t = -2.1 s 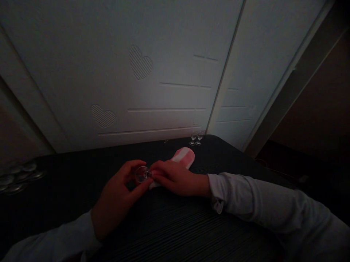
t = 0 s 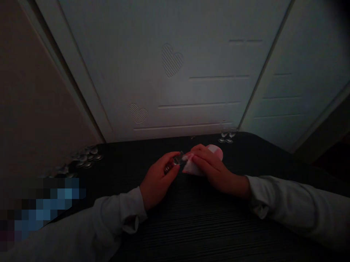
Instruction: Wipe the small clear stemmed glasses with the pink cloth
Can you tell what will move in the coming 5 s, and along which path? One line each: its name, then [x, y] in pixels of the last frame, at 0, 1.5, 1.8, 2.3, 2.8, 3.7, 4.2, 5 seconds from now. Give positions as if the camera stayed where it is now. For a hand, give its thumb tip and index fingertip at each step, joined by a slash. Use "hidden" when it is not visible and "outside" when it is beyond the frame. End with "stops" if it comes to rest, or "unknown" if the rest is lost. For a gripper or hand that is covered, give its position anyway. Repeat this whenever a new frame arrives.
small clear stemmed glass: [175, 162] [180, 161] [179, 158] [181, 154] [182, 155] [179, 159] [180, 154] [179, 156]
left hand: [179, 165]/[181, 154] [180, 166]/[178, 161] [181, 167]/[176, 154] [178, 164]/[172, 154] [178, 159]/[175, 160] [169, 150]/[171, 170] [177, 162]/[171, 150] [169, 153]/[175, 167]
right hand: [193, 157]/[186, 166] [185, 167]/[186, 167] [186, 159]/[188, 163] [188, 154]/[189, 158] [189, 155]/[190, 158] [186, 165]/[191, 168] [189, 153]/[191, 159] [187, 161]/[190, 165]

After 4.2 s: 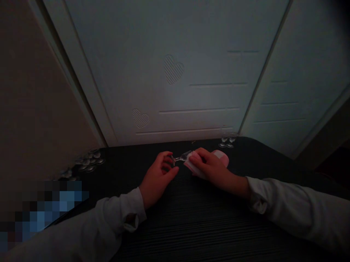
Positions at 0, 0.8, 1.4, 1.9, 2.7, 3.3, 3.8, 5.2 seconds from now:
small clear stemmed glass: [181, 158] [180, 160] [179, 159] [183, 174] [179, 174] [174, 173] [175, 169] outside
pink and white cloth: [208, 160] [207, 160] [209, 159] [211, 162] [210, 163] [209, 159] [202, 153] [89, 3]
left hand: [178, 166]/[173, 154] [171, 157]/[176, 171] [171, 157]/[175, 163] [189, 189]/[178, 190] [180, 171]/[176, 179] [174, 161]/[176, 170] [173, 163]/[178, 167] unknown
right hand: [190, 157]/[192, 163] [188, 165]/[191, 169] [187, 161]/[190, 165] [188, 161]/[189, 169] [184, 167]/[187, 174] [189, 159]/[185, 166] [191, 153]/[183, 158] outside/[105, 25]

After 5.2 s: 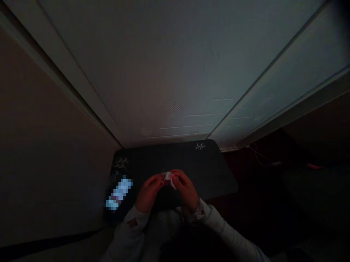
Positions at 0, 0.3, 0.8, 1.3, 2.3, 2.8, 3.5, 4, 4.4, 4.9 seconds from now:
small clear stemmed glass: [165, 179] [172, 198] [188, 217] [194, 225] [197, 211] [211, 200] [208, 187] [195, 193] [172, 195] [165, 190]
pink and white cloth: [170, 179] [183, 199] [199, 214] [204, 227] [213, 217] [224, 210] [221, 196] [203, 195] [183, 195] [173, 182]
left hand: [163, 178]/[164, 177] [170, 197]/[174, 196] [182, 216]/[186, 225] [191, 219]/[193, 229] [201, 217]/[194, 199] [212, 201]/[208, 198] [210, 186]/[209, 185] [200, 196]/[198, 193] [178, 201]/[178, 197] [165, 193]/[165, 191]
right hand: [174, 178]/[170, 176] [199, 193]/[183, 195] [205, 211]/[194, 193] [214, 203]/[206, 207] [210, 212]/[202, 205] [220, 210]/[213, 199] [220, 193]/[209, 178] [201, 183]/[197, 190] [178, 177]/[177, 188] [166, 168]/[168, 173]

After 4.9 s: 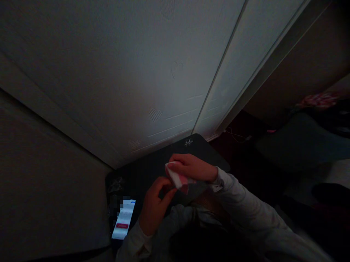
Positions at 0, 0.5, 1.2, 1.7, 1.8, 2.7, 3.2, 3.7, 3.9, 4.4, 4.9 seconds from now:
small clear stemmed glass: [173, 187] [166, 186] [203, 163] [203, 159] [199, 162] [215, 168] [202, 177] [194, 183] [195, 178] [190, 174] [190, 183]
pink and white cloth: [178, 176] [173, 184] [216, 154] [214, 158] [211, 162] [229, 167] [205, 180] [205, 187] [207, 181] [200, 176] [195, 183]
left hand: [174, 189]/[173, 188] [167, 197]/[165, 182] [206, 171]/[203, 157] [202, 163]/[202, 156] [200, 167]/[200, 161] [213, 173]/[210, 167] [205, 184]/[203, 178] [201, 182]/[196, 172] [202, 177]/[195, 167] [198, 175]/[193, 167] [196, 184]/[193, 175]
right hand: [168, 166]/[171, 171] [168, 174]/[163, 177] [209, 149]/[200, 155] [208, 151]/[202, 155] [205, 156]/[196, 159] [229, 159]/[215, 160] [212, 181]/[198, 172] [206, 183]/[194, 173] [207, 179]/[195, 173] [201, 172]/[192, 173] [194, 189]/[186, 183]

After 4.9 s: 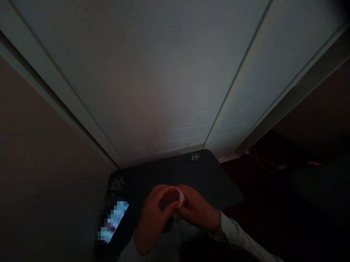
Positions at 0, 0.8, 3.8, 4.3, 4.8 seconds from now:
small clear stemmed glass: [171, 198] [179, 201] [186, 195] [171, 204] [171, 204]
pink and white cloth: [179, 199] [179, 204] [196, 197] [180, 203] hidden
left hand: [177, 201]/[176, 190] [182, 208]/[183, 191] [182, 201]/[182, 191] [166, 211]/[164, 198] [168, 213]/[171, 201]
right hand: [176, 206]/[169, 197] [172, 205]/[168, 205] [200, 182]/[184, 185] [184, 191]/[170, 191] unknown

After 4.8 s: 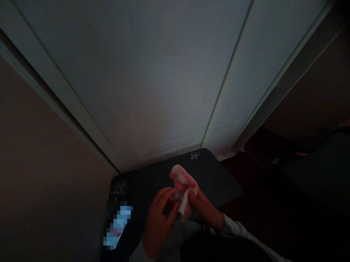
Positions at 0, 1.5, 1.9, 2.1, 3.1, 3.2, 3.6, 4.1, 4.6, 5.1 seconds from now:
small clear stemmed glass: [178, 195] [184, 204] [186, 207] [190, 207] [181, 193] [179, 195] [171, 201] [181, 205] [185, 205] [178, 205]
pink and white cloth: hidden [184, 197] [185, 197] [188, 197] [185, 195] [182, 195] [180, 204] [183, 198] [187, 195] [186, 196]
left hand: [177, 203]/[178, 192] [187, 215]/[188, 207] [188, 219]/[187, 213] [191, 219]/[189, 212] [181, 207]/[181, 198] [179, 209]/[182, 199] [165, 205]/[167, 198] [185, 209]/[182, 200] [191, 209]/[188, 200] [178, 210]/[175, 205]

